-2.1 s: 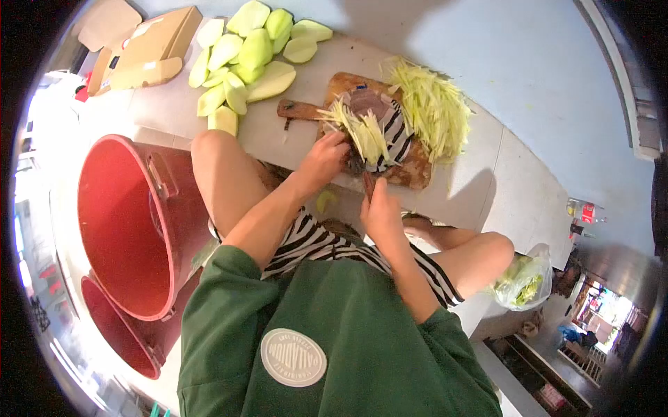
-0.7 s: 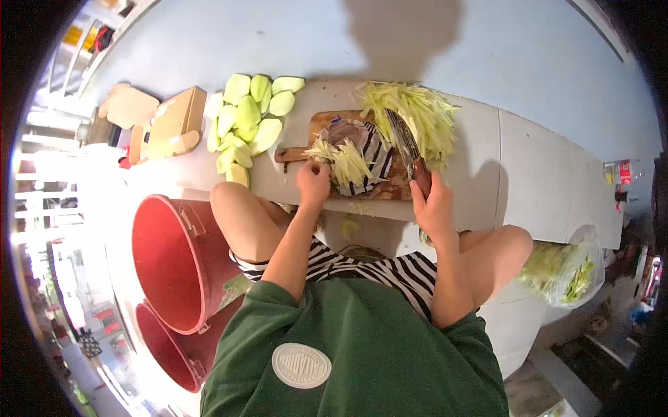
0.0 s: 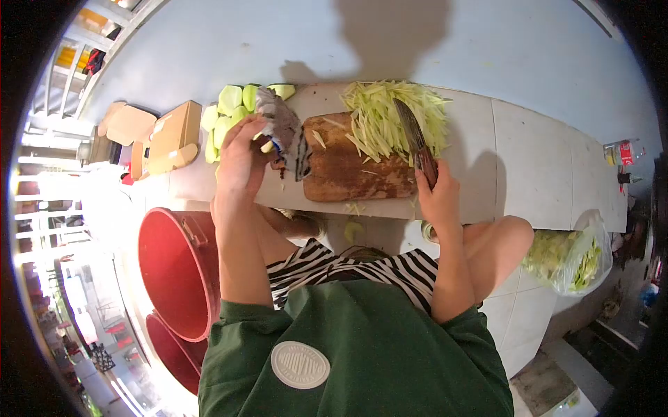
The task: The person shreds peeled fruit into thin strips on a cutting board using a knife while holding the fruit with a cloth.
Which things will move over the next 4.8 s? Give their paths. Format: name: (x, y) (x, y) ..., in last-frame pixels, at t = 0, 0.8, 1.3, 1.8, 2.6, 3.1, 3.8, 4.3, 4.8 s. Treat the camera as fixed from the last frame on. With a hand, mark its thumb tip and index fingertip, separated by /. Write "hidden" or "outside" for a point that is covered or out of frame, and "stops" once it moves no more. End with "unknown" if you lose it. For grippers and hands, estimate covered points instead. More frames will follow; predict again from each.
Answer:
wooden-handled cleaver knife: (414, 137) (423, 135) (419, 139) (398, 147) (431, 148) (419, 140) (363, 158) (348, 176) (345, 185)
striped cloth pad with blue underside: (282, 130) (354, 133) (325, 90) (336, 148) (342, 158) stops
peeled pale green fruit piece: (274, 111) (274, 111) (274, 111) (274, 111) (274, 111) (267, 113) (302, 118) (341, 170) (338, 172)
left hand: (259, 120)/(265, 116) (379, 113)/(385, 114) (302, 81)/(308, 76) (284, 154)/(290, 146) (374, 132)/(414, 122) (295, 101)/(291, 79) (298, 123)/(298, 117) (334, 175)/(328, 162) (333, 176)/(327, 163)
right hand: (419, 172)/(429, 164) (426, 171)/(436, 168) (422, 171)/(433, 166) (406, 168)/(414, 161) (431, 177)/(434, 153) (435, 175)/(444, 159) (375, 187)/(385, 176) (355, 205)/(366, 193) (355, 210)/(366, 198)

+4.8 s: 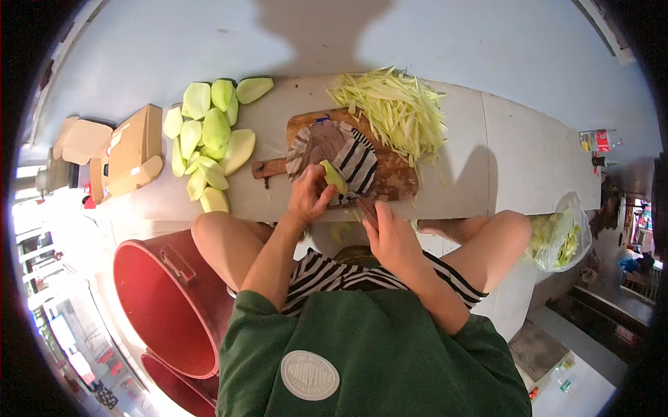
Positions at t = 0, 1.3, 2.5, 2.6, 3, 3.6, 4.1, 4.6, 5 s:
wooden-handled cleaver knife: (354, 197) (342, 178) (347, 188) (347, 189) (344, 183) (344, 183) (347, 179) (341, 188) (340, 192)
left hand: (334, 185)/(325, 171) (338, 186)/(327, 169) (338, 185)/(331, 166) (338, 184)/(330, 165) (337, 184)/(329, 167) (338, 184)/(329, 169) (336, 182)/(328, 167) (329, 189)/(319, 165) (322, 191)/(310, 167)
right hand: (367, 224)/(378, 210) (361, 211)/(371, 203) (369, 231)/(380, 221) (367, 230)/(378, 220) (360, 213)/(371, 205) (359, 211)/(367, 204) (364, 217)/(376, 210) (361, 227)/(373, 220) (360, 234)/(367, 216)

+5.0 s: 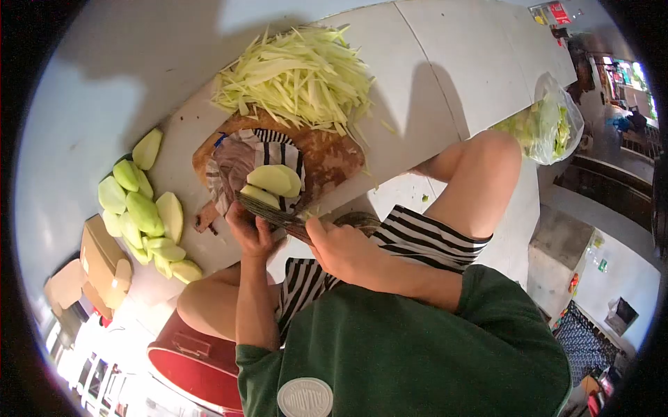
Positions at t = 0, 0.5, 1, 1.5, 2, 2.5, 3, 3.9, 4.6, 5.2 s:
wooden-handled cleaver knife: (273, 216) (266, 207) (276, 210) (298, 205) (324, 194) (332, 202) (311, 208) (256, 205) (267, 197) (275, 199)
peeled pale green fruit piece: (267, 189) (267, 188) (268, 189) (271, 187) (284, 181) (267, 194) (260, 200) (261, 183) (255, 189) (254, 191)
left hand: (260, 217)/(237, 198) (259, 216)/(240, 202) (259, 209)/(240, 196) (263, 201)/(248, 191) (300, 179)/(285, 161) (287, 201)/(282, 182) (270, 222)/(261, 207) (268, 208)/(271, 189) (268, 214)/(267, 199) (267, 211)/(262, 200)
right hand: (318, 249)/(316, 225) (303, 234)/(305, 219) (303, 235)/(314, 222) (327, 240)/(340, 225) (356, 237)/(367, 219) (364, 243)/(376, 228) (326, 225)/(341, 209) (303, 220)/(308, 204) (313, 217)/(316, 206) (312, 212)/(314, 196)

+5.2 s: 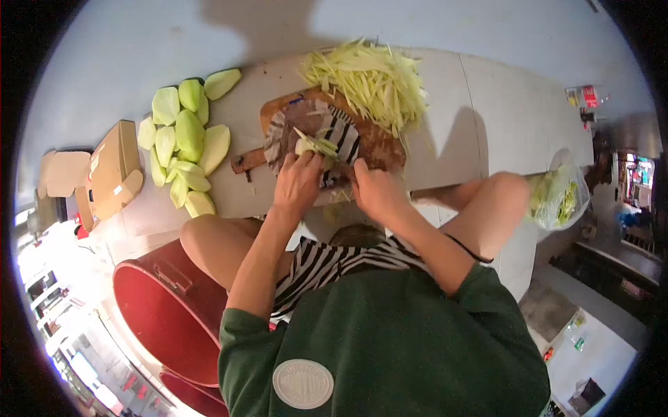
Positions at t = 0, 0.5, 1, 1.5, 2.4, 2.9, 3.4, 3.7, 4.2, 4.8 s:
wooden-handled cleaver knife: (330, 160) (327, 160) (325, 160) (325, 159) (321, 170) (318, 166) (318, 173) (318, 176) (319, 175) (313, 175)
left hand: (316, 169)/(317, 158) (315, 175)/(317, 166) (316, 172)/(316, 160) (316, 171)/(315, 163) (316, 174)/(313, 170) (316, 177)/(313, 175) (306, 183)/(313, 171) stops
right hand: (358, 181)/(363, 170) (350, 195)/(357, 184) (349, 188)/(356, 179) (348, 186)/(354, 175) (344, 185)/(349, 175) (345, 197)/(349, 186) (345, 200)/(352, 192) (344, 198)/(349, 188) stops

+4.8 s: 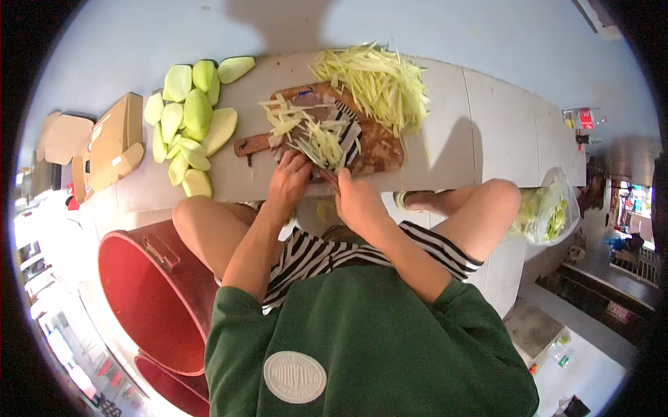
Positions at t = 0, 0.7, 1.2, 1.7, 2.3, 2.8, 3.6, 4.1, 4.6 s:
wooden-handled cleaver knife: (315, 163) (314, 166) (313, 159) (321, 154) (367, 122) (389, 117) (385, 121) (409, 115) (417, 113)
striped cloth pad with blue underside: (315, 132) (315, 132) (315, 132) (315, 132) (315, 132) (315, 132) (309, 135) (338, 103) (278, 89)
peeled pale green fruit piece: (318, 141) (319, 139) (317, 140) (315, 137) (315, 137) (317, 139) (312, 139) (395, 120) (402, 127)
left hand: (307, 168)/(312, 159) (305, 164)/(310, 156) (300, 164)/(305, 156) (290, 158)/(288, 150) (277, 139)/(260, 129) (280, 114)/(274, 95) (279, 142)/(267, 143) (324, 72)/(326, 73) (276, 67)/(277, 65)
right hand: (341, 190)/(346, 177) (341, 194)/(345, 182) (338, 192)/(344, 183) (342, 186)/(351, 177) (385, 157)/(395, 151) (404, 151)/(413, 146) (398, 158)/(409, 153) (417, 145)/(423, 140) (425, 145)/(431, 142)

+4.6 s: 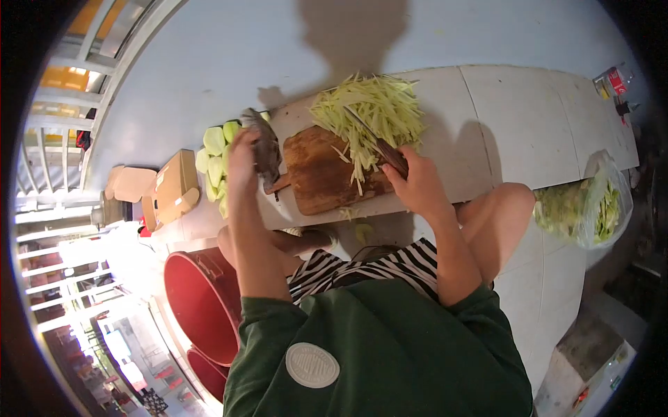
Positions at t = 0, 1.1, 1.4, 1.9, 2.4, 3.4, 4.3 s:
wooden-handled cleaver knife: (374, 138) (394, 130) (400, 125) (389, 131) (380, 128) (397, 122) (386, 118)
striped cloth pad with blue underside: (264, 146) (344, 168) (355, 119) (296, 129) (334, 157) (329, 163) (329, 163)
left hand: (253, 132)/(257, 129) (358, 158)/(362, 154) (338, 103)/(340, 95) (264, 119)/(273, 109) (317, 180)/(320, 154) (345, 154)/(365, 132) (305, 124)/(305, 97)
right hand: (387, 166)/(398, 161) (405, 162)/(417, 157) (412, 159)/(423, 153) (401, 163)/(413, 153) (407, 173)/(405, 149) (413, 163)/(407, 139) (409, 157)/(409, 139)

